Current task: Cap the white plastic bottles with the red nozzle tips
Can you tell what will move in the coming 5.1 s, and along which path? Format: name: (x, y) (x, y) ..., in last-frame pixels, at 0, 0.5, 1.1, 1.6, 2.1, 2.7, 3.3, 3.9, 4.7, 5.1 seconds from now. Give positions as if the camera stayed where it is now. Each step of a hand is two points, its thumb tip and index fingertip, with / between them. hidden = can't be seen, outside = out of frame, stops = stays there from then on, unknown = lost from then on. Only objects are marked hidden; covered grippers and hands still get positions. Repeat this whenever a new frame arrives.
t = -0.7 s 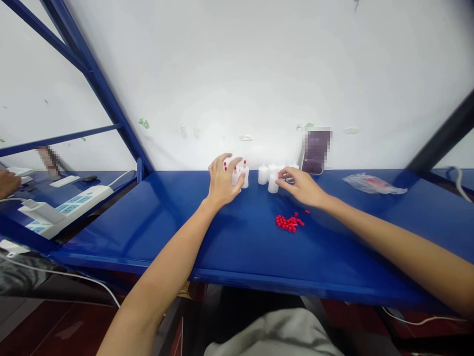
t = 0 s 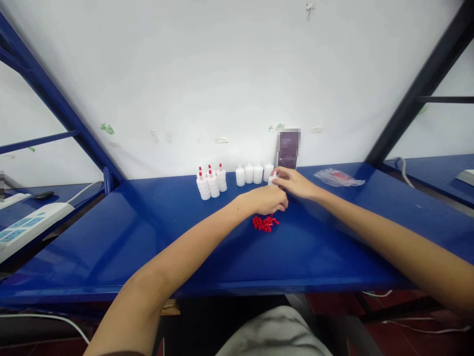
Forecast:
white plastic nozzle cap stack: (273, 181) (276, 182) (276, 195) hidden hidden (278, 194) hidden hidden hidden hidden
red nozzle tip: hidden hidden (268, 195) (245, 193) (231, 192) (227, 190) (227, 190) (227, 190) hidden hidden
red nozzle tip: hidden hidden hidden hidden hidden hidden (256, 195) (241, 190) (226, 184) (226, 185)
left hand: (283, 210)/(285, 216) (252, 196)/(254, 194) (268, 199)/(269, 196) (266, 204)/(272, 201) (233, 196)/(229, 196) (274, 220)/(279, 217) (256, 196)/(260, 195) (261, 203)/(269, 201) (229, 186)/(225, 187) (249, 193)/(249, 195)
right hand: (272, 182)/(272, 179) (263, 185)/(271, 188) (268, 202)/(268, 196) (262, 198)/(270, 207) (271, 185)/(269, 189) (275, 184)/(273, 194) (272, 191)/(272, 201) (260, 201)/(265, 208) (266, 191)/(265, 196) (272, 191)/(267, 196)

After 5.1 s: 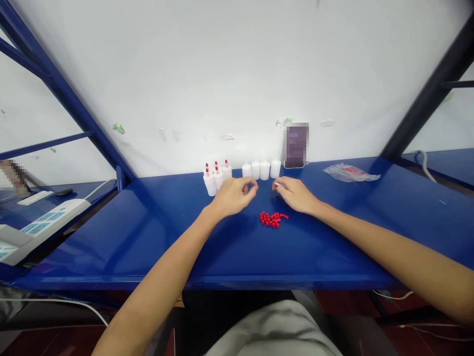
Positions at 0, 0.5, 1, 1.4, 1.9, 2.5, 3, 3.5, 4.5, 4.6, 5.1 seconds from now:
white plastic nozzle cap stack: hidden (293, 205) (288, 195) (285, 198) hidden hidden hidden hidden (287, 202) stops
red nozzle tip: hidden hidden (272, 191) (272, 189) hidden hidden hidden (230, 178) stops
red nozzle tip: hidden hidden hidden (285, 219) (285, 219) (285, 219) (285, 219) (282, 210) (277, 190) (273, 188) (256, 178)
left hand: (255, 188)/(256, 190) (267, 199)/(259, 209) (270, 194)/(273, 192) (272, 194)/(274, 190) (270, 201)/(274, 198) (274, 201)/(277, 198) (246, 175)/(245, 175) (235, 179)/(231, 180) (278, 194)/(279, 191) (279, 195)/(281, 194) (281, 202)/(282, 200)
right hand: (279, 186)/(274, 192) (289, 219)/(297, 218) (270, 192)/(273, 197) (273, 187)/(276, 202) (274, 196)/(273, 204) (273, 196)/(268, 198) (274, 185)/(275, 192) (310, 229)/(317, 223) (274, 187)/(269, 192) (274, 194)/(267, 190) (279, 200)/(268, 191)

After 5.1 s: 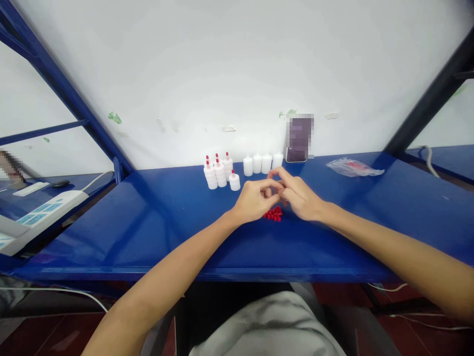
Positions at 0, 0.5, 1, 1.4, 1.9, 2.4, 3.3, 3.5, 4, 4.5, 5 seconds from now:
white plastic nozzle cap stack: (287, 195) (286, 193) (285, 191) (284, 189) (281, 178) (281, 184) (276, 187) (274, 184) (274, 185) (273, 179) (269, 179)
red nozzle tip: (258, 171) (242, 161) (236, 164) (231, 166) stops
red nozzle tip: hidden hidden hidden hidden (276, 205) (275, 203) (264, 189) (265, 184) (266, 186) hidden hidden
left hand: (283, 195)/(284, 194) (248, 164)/(244, 165) (234, 166)/(232, 162) (275, 205)/(280, 207) (269, 202)/(281, 204) (264, 202)/(279, 203) (263, 193)/(268, 192) (264, 188)/(270, 181) (266, 187)/(271, 184) (270, 190)/(281, 185) (271, 187)/(273, 183)
right hand: (280, 193)/(270, 184) (277, 188)/(270, 181) (289, 176)/(288, 174) (282, 194)/(282, 189) (278, 181)/(280, 179) (278, 189)/(283, 184) (279, 194)/(272, 184) (277, 193)/(269, 183) (276, 193)/(268, 185) (269, 188)/(264, 176) (268, 185)/(262, 175)

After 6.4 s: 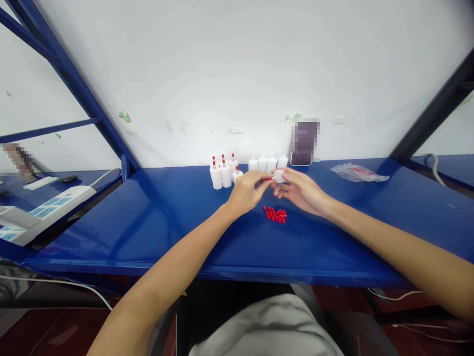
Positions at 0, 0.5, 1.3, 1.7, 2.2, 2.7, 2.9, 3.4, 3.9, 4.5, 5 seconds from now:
white plastic nozzle cap stack: (278, 176) (286, 176) (282, 184) (280, 185) (283, 183) (283, 187) (284, 188) (285, 179) (289, 180) (272, 178) (235, 170)
red nozzle tip: (270, 181) (266, 183) (270, 187) (269, 188) (271, 184) (271, 188) (272, 188) (285, 178) (295, 171) (279, 170) hidden
left hand: (272, 182)/(273, 178) (268, 183)/(265, 185) (271, 188)/(268, 194) (264, 190)/(266, 195) (273, 186)/(268, 194) (274, 189)/(264, 200) (274, 189)/(268, 198) (279, 184)/(280, 182) (287, 191)/(282, 167) (276, 182)/(271, 174) (243, 167)/(235, 165)
right hand: (280, 175)/(274, 176) (286, 181)/(280, 171) (281, 193)/(274, 188) (279, 192)/(273, 194) (282, 186)/(278, 192) (281, 195)/(278, 192) (280, 197)/(276, 192) (281, 183)/(274, 181) (292, 166)/(291, 180) (283, 169)/(272, 165) (298, 171)/(295, 171)

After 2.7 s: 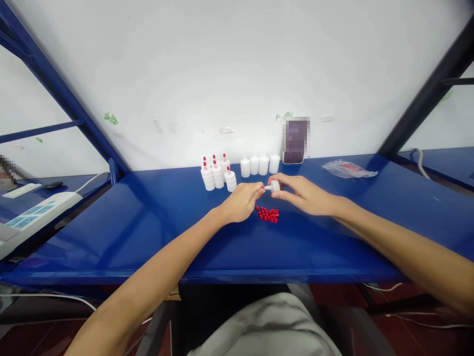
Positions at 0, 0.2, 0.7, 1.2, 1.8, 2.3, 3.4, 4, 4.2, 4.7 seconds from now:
white plastic nozzle cap stack: (275, 186) (276, 187) (276, 178) (281, 179) (264, 177) (228, 170) stops
white plastic nozzle cap stack: (274, 164) (274, 164) (274, 164) (274, 164) (274, 164) (274, 164) (274, 164) (276, 180) (276, 181) (273, 187)
red nozzle tip: (263, 188) (264, 188) (276, 177) (286, 170) (271, 169) hidden (227, 162) stops
red nozzle tip: hidden hidden hidden hidden hidden hidden hidden hidden (257, 207) (259, 188)
left hand: (266, 189)/(257, 200) (266, 188)/(261, 198) (271, 184)/(272, 181) (280, 190)/(274, 166) (269, 181)/(263, 174) (236, 167)/(228, 165) (231, 173)/(225, 162) (257, 206)/(266, 206) (253, 209)/(260, 206) (260, 192)/(260, 190)
right hand: (274, 195)/(271, 191) (272, 197)/(269, 192) (273, 182)/(267, 180) (284, 165)/(283, 179) (275, 168)/(264, 164) (291, 170)/(288, 170) (277, 156)/(277, 156) (276, 173)/(274, 177) (273, 180)/(270, 180) (267, 192)/(261, 191)

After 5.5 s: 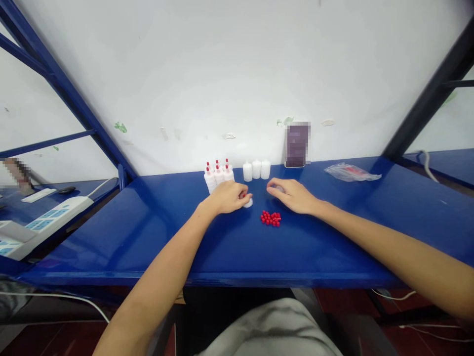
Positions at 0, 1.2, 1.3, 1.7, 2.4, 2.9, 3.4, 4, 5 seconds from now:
white plastic nozzle cap stack: (279, 188) hidden hidden (278, 195) (272, 198) (275, 190) (277, 189) (281, 187) (277, 191)
white plastic nozzle cap: (248, 202) (223, 196) stops
white plastic nozzle cap: hidden hidden hidden hidden hidden (214, 180) (221, 190) stops
red nozzle tip: (245, 195) (222, 189) (220, 189) (220, 189) (220, 189) (220, 189) hidden hidden hidden
red nozzle tip: hidden hidden hidden (269, 190) (266, 190) hidden hidden (219, 186) (219, 186)
left hand: (252, 196)/(243, 202) (254, 207)/(259, 203) (260, 215)/(267, 211) (267, 194)/(269, 192) (270, 194)/(270, 194) (217, 186)/(219, 186) (231, 180)/(220, 190) (273, 227)/(256, 220) (272, 220)/(263, 217)
right hand: (268, 188)/(267, 192) (268, 189)/(273, 200) (267, 190)/(275, 201) (271, 187)/(275, 203) (266, 189)/(265, 196) (271, 194)/(264, 187) (269, 192)/(273, 196) (270, 189)/(271, 190) (273, 195)/(273, 200)

